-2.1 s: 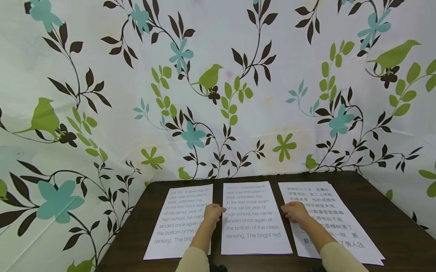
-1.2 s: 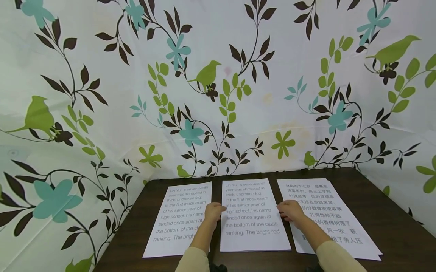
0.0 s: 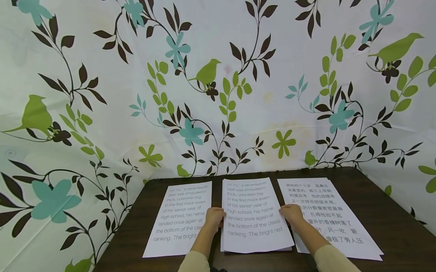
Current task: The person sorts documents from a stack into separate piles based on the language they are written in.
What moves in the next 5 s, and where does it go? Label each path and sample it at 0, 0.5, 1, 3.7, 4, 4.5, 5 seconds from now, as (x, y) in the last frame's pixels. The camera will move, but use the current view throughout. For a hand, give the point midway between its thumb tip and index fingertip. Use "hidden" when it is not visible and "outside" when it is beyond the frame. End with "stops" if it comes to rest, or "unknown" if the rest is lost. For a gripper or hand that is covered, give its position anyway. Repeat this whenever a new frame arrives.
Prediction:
white sheet with English text: (253, 213) (254, 211) (251, 209) (192, 209) (190, 212) (189, 215) (185, 215)
left hand: (224, 216) (223, 217) (221, 216) (158, 215) (157, 216) (156, 219) (151, 218)
right hand: (282, 215) (283, 217) (281, 216) (220, 215) (218, 216) (215, 223) (210, 227)

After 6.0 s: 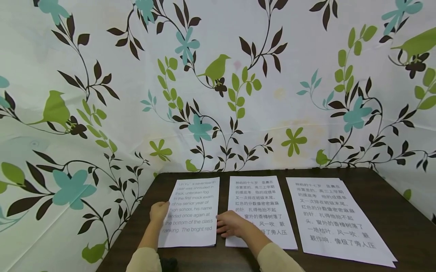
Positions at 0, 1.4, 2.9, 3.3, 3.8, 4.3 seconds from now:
left hand: (163, 206) (199, 191) (223, 204) stops
right hand: (214, 222) (264, 191) (291, 207) (291, 208) (289, 208) (287, 206)

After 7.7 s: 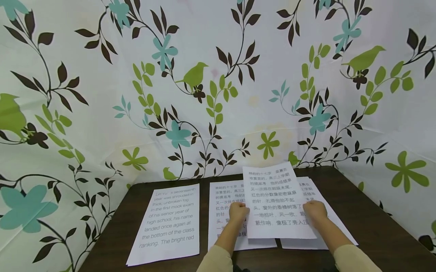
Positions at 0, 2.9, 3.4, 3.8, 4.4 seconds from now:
white sheet with Chinese text: (275, 199) (307, 210) stops
left hand: (246, 211) (273, 222) (251, 212) (229, 208) (211, 210)

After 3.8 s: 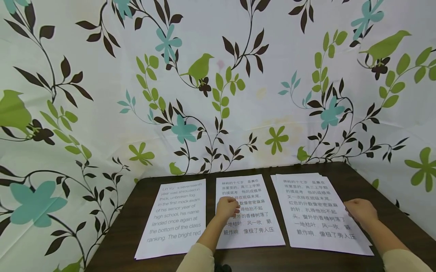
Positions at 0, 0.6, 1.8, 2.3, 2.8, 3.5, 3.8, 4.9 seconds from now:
left hand: (236, 205) (217, 207) (212, 212) (215, 213) (215, 212) (214, 215) (215, 217) (217, 220)
right hand: (352, 208) (317, 202) (285, 211) (281, 212) (281, 212) (279, 212) (277, 214) (277, 218)

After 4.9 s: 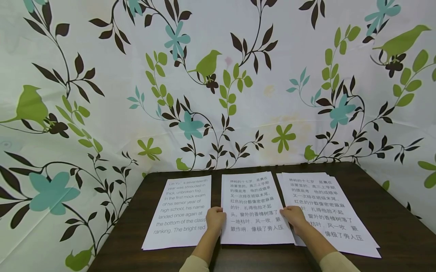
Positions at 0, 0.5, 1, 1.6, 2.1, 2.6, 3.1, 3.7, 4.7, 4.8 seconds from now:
white sheet with Chinese text: (253, 206) (253, 204) (243, 198) (227, 196) (210, 197) (195, 199) (185, 203) (182, 206) (184, 209) (183, 210)
left hand: (222, 216) (220, 214) (211, 209) (194, 207) (177, 209) (161, 213) (149, 216) (147, 219) (147, 222) (147, 223)
right hand: (282, 216) (282, 215) (272, 208) (253, 206) (237, 207) (222, 209) (210, 212) (207, 215) (207, 222) (207, 223)

